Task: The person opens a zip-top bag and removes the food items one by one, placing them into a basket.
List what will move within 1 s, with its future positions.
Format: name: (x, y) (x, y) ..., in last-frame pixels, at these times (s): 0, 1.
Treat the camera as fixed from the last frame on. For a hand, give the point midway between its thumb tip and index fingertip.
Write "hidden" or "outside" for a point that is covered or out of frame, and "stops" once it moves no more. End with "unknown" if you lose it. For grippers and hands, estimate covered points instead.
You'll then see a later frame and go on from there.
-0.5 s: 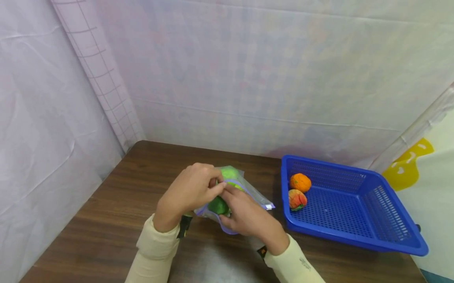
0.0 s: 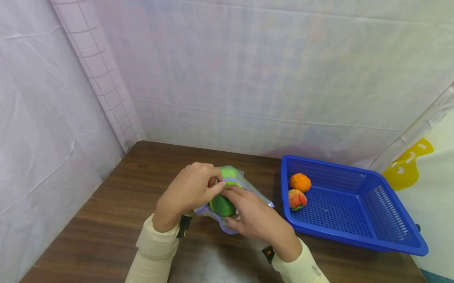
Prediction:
dark green avocado: (223, 205) (250, 207)
right hand: (219, 204) (248, 208)

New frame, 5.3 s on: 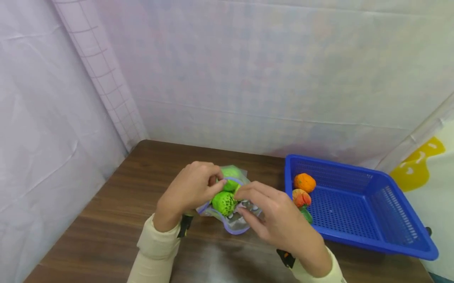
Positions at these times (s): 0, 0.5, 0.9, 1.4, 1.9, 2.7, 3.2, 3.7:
right hand: (233, 204) (215, 202) (215, 202) (218, 204) stops

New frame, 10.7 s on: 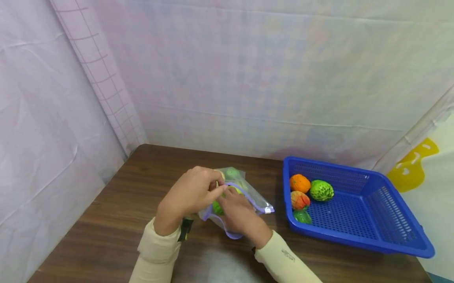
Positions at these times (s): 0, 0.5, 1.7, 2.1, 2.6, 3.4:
bright green wrinkled cabbage: (220, 206) (221, 207) (226, 210) (228, 215) (228, 224) (253, 197)
right hand: (213, 204) (213, 206) (219, 209) (218, 214) (218, 226) (244, 204)

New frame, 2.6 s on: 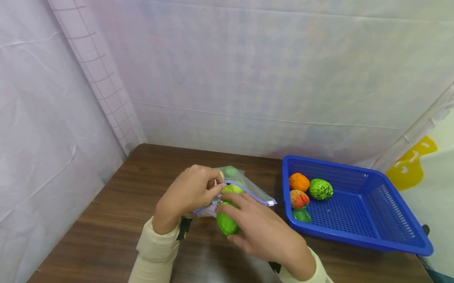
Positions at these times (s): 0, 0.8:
bright green wrinkled cabbage: (228, 221) (253, 194)
right hand: (218, 224) (244, 202)

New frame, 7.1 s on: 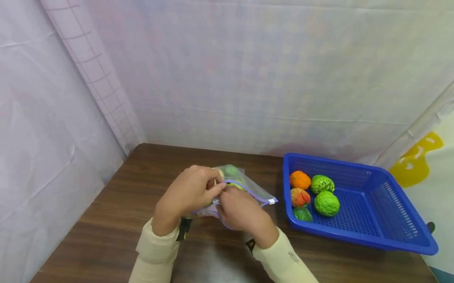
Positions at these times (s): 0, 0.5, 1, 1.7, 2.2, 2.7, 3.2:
smooth yellow-green fruit: (235, 188) hidden hidden (224, 196) (222, 204) (221, 205) (224, 209)
right hand: (217, 202) (217, 199) (221, 202) (228, 203) (224, 203) (222, 205) (225, 211)

